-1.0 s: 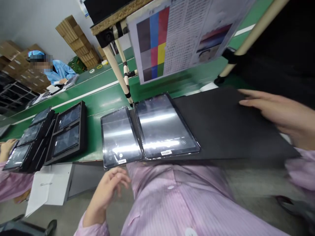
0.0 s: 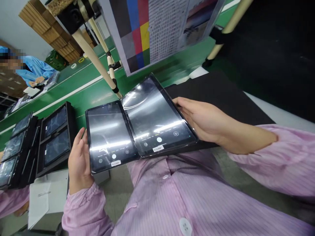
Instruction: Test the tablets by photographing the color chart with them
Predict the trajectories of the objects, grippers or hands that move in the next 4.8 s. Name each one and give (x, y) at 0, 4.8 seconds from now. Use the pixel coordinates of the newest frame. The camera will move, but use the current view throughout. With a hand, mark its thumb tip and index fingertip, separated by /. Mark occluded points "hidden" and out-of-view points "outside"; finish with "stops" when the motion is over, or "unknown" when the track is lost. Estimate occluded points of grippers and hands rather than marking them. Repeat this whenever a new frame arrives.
black tablet: (110, 136) (126, 129)
black tablet: (157, 117) (185, 116)
left hand: (84, 136)/(84, 129) (206, 146)/(207, 138)

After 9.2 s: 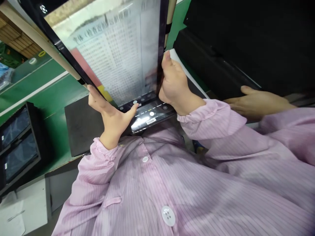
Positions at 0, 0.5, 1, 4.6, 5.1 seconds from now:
black tablet: (113, 49) (109, 53) (106, 57) (92, 119) (92, 119)
left hand: (138, 104)/(99, 81) (139, 103)/(95, 82) (81, 99)/(65, 81) unknown
right hand: (167, 47)/(140, 64) (166, 41)/(143, 63) (155, 34)/(130, 61) (176, 70)/(173, 70) (166, 74)/(159, 74)

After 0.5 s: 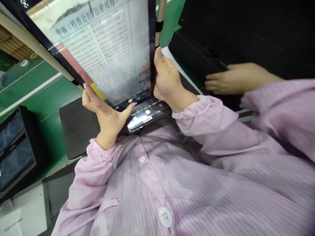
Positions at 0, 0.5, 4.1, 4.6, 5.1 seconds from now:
black tablet: (101, 52) (96, 56) (87, 121) stops
black tablet: (148, 113) (148, 113) (148, 113) (148, 113) (140, 88)
left hand: (134, 103)/(88, 82) (73, 101)/(56, 82) unknown
right hand: (157, 40)/(135, 62) (144, 32)/(123, 61) (169, 69)/(167, 68) (160, 72)/(153, 72) (152, 67)/(145, 65)

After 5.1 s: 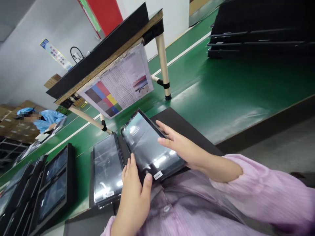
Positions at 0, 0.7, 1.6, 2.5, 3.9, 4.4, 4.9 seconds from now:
black tablet: (150, 146) (127, 125) (128, 122) (147, 152) (150, 147) stops
left hand: (145, 173)/(133, 156) (142, 155)/(108, 147) (150, 156)/(110, 149) (122, 167)/(121, 155) (102, 170)/(103, 163) (107, 168)/(112, 159) (86, 182)/(87, 174)
right hand: (154, 137)/(155, 122) (156, 122)/(142, 122) (151, 119)/(142, 126) (159, 134)/(152, 104) (165, 137)/(160, 139) (173, 132)/(158, 126) unknown

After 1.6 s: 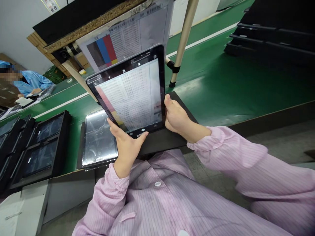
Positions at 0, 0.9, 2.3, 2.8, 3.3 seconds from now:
black tablet: (130, 95) (146, 125) (147, 123) stops
left hand: (145, 132)/(107, 118) (118, 135)/(118, 125) (95, 138)/(95, 133) (100, 137)/(106, 130) (76, 147)/(77, 142)
right hand: (160, 91)/(146, 99) (176, 97)/(168, 71) (166, 115)/(158, 118) (178, 109)/(163, 102) unknown

